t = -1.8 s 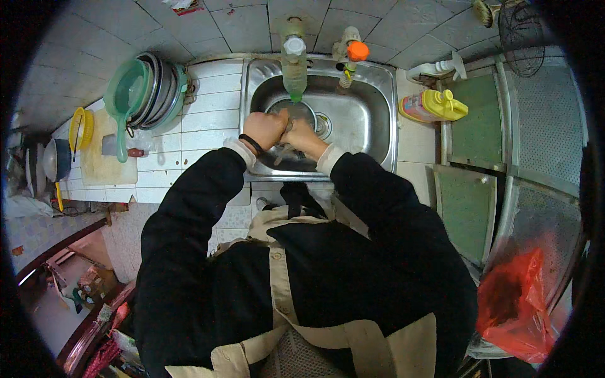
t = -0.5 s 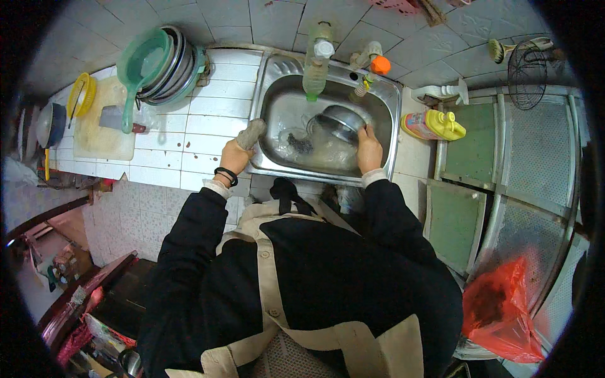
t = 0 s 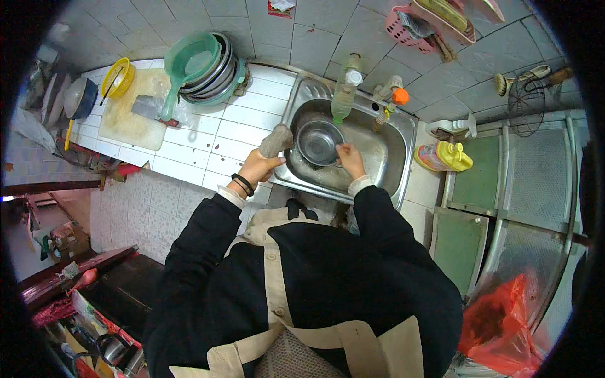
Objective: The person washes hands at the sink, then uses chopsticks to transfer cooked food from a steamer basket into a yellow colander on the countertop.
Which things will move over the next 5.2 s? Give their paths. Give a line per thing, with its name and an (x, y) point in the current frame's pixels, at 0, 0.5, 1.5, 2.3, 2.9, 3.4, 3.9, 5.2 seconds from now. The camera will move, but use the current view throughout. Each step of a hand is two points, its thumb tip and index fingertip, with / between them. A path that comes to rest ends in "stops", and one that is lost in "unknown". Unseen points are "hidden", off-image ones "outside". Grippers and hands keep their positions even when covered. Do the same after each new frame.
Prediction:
grey dishcloth: (276, 142) (291, 156) (268, 160) (580, 160) (534, 142) hidden hidden hidden
left hand: (283, 160)/(275, 160) (280, 146)/(285, 142) (309, 182)/(313, 173) (307, 192)/(320, 184) (239, 232)/(245, 215) (198, 282)/(194, 269) (174, 294)/(172, 283) (92, 187)/(97, 182)
right hand: (336, 147)/(338, 149) (310, 144)/(306, 139) (324, 155)/(307, 150) (571, 141)/(568, 136) (304, 136)/(285, 144) (208, 256)/(199, 243) (156, 270)/(164, 270) (110, 170)/(117, 168)

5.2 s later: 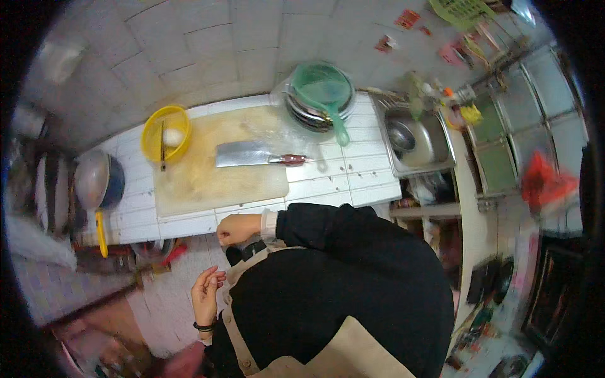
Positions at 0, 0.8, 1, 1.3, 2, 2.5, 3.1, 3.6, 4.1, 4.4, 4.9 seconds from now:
black chopsticks: (163, 146) (163, 146) (163, 146) (163, 146) (167, 142) (158, 140) (258, 140) (304, 172) (217, 158) (189, 164) (158, 169)
translucent plastic lid: (92, 179) (92, 179) (92, 179) (92, 179) (89, 179) (94, 178) (136, 138) (252, 137) (221, 145) stops
left hand: (215, 276)/(217, 267) (179, 241)/(188, 235) (176, 242)/(186, 236) (166, 244)/(172, 235) (95, 191)/(90, 181) (93, 172)/(89, 164) (144, 154)/(151, 147) (237, 151)/(236, 146) (103, 187)/(99, 174) (105, 191)/(103, 182) (93, 210)/(83, 198)
right hand: (223, 245)/(227, 240) (208, 232)/(214, 234) (217, 220)/(221, 218) (210, 179)/(201, 160) (185, 164)/(177, 150) (181, 146)/(180, 137) (312, 157)/(294, 149) (356, 195)/(340, 183) (277, 158)/(263, 158) (247, 157)/(232, 160) (207, 151)/(198, 156)

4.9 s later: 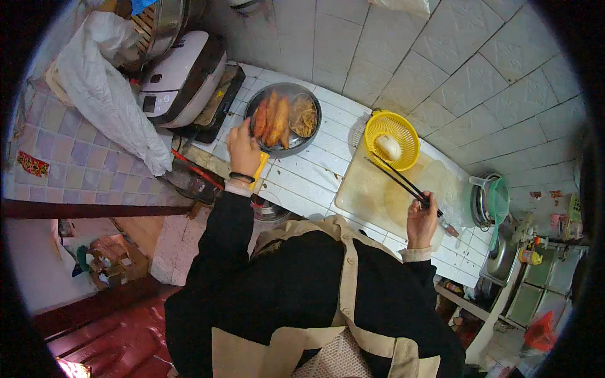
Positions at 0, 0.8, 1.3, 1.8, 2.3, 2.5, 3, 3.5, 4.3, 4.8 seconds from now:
black chopsticks: (402, 183) (359, 162) (363, 180) (353, 181) (366, 189) (379, 194) (417, 229) (433, 255) (449, 240) (396, 181)
yellow colander: (391, 141) (391, 141) (391, 141) (391, 141) (391, 141) (391, 141) (391, 141) (391, 141) (381, 138) (358, 163)
white steamed bun: (389, 147) (389, 147) (389, 147) (389, 147) (389, 147) (389, 147) (389, 147) (389, 147) (383, 141) (356, 166)
left hand: (252, 141)/(249, 121) (239, 181)/(239, 177) (239, 190)/(240, 187) (260, 118)/(255, 117) (254, 115)/(245, 108) (255, 131)/(253, 123) (321, 188)/(325, 187) (353, 182)/(355, 182) (358, 153)/(359, 143) (333, 177)/(333, 167)
right hand: (435, 196)/(426, 193) (399, 160)/(390, 162) (402, 159)/(389, 169) (390, 161)/(378, 173) (399, 176)/(388, 185) (412, 180)/(397, 189) (443, 214)/(431, 217) (440, 235)/(432, 237) (467, 243)/(450, 241) (402, 181)/(397, 181)

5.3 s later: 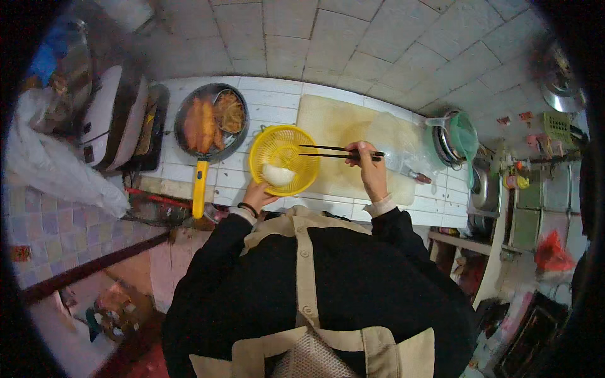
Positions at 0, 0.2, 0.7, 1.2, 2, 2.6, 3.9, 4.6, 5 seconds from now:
grey dishcloth: hidden hidden hidden (556, 182) (553, 158) (544, 197) (268, 207) (213, 165) (215, 143)
black chopsticks: (340, 151) (350, 157) (347, 179) (405, 173) (455, 192) (422, 222) (242, 194) (251, 127) (241, 131)
white steamed bun: (277, 175) (268, 173) (270, 165) stops
left hand: (268, 179)/(269, 174) (255, 179)/(254, 176) (339, 172)/(353, 181) (407, 182)/(405, 191) (457, 198)/(456, 201) (431, 226)/(432, 225) (256, 199)/(265, 192) (218, 149)/(216, 151) (220, 133)/(225, 135)
right hand: (362, 144)/(350, 150) (378, 152)/(366, 154) (351, 207)/(351, 195) (468, 210)/(468, 204) (545, 161)/(548, 159) (554, 190)/(555, 183) (285, 222)/(276, 225) (257, 122)/(260, 129) (240, 134)/(244, 132)

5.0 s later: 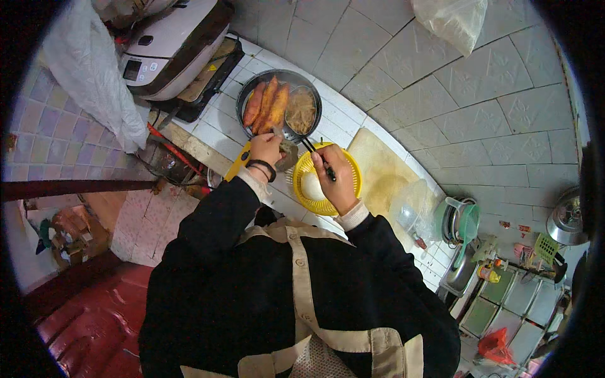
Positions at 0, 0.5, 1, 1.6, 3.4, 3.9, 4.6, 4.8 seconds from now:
grey dishcloth: (285, 154) (296, 148) (307, 141) (312, 134) (353, 148) stops
black chopsticks: (317, 156) (313, 162) (350, 160) (354, 144) (426, 225) (392, 184) (376, 185) (382, 185)
small metal dish of shredded vegetables: (301, 111) (300, 107) (296, 105) (298, 101) (373, 155) (389, 163) stops
orange sweet potato: (276, 110) (276, 110) (276, 110) (276, 110) (276, 110) (276, 110) (293, 102) (308, 111)
left hand: (278, 134)/(282, 139) (294, 133)/(286, 130) (292, 131)/(290, 129) (288, 115)/(285, 121) (354, 147)/(348, 146) (284, 145)/(282, 127) (295, 119)/(283, 105) (304, 110)/(290, 87)
right hand: (315, 158)/(319, 158) (311, 168)/(314, 167) (356, 172)/(355, 172) (365, 148)/(358, 152) (437, 244)/(429, 240) (416, 189)/(402, 188) (397, 187)/(385, 189) (403, 188)/(391, 189)

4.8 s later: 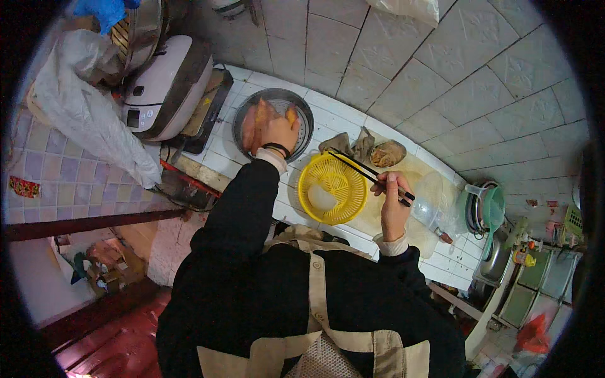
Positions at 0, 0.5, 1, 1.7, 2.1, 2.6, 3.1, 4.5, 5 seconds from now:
black chopsticks: (371, 175) (329, 144) (347, 153) (353, 158) (326, 135) (302, 108) (315, 126) (264, 118) (289, 128)
orange sweet potato: (292, 118) (285, 132) (287, 122) (291, 121) (292, 132) stops
left hand: (293, 118)/(276, 100) (217, 196)/(217, 192) (292, 144)/(296, 128) (295, 143)/(296, 129) (242, 138)/(241, 130) (253, 126)/(249, 117) (278, 136)/(266, 127) (218, 211)/(217, 200) (259, 137)/(248, 124)
right hand: (393, 174)/(382, 178) (351, 138)/(341, 146) (370, 152)/(359, 156) (377, 158)/(366, 162) (355, 132)/(347, 133) (326, 96)/(317, 100) (350, 119)/(335, 124) (274, 101)/(269, 111) (329, 130)/(316, 131)

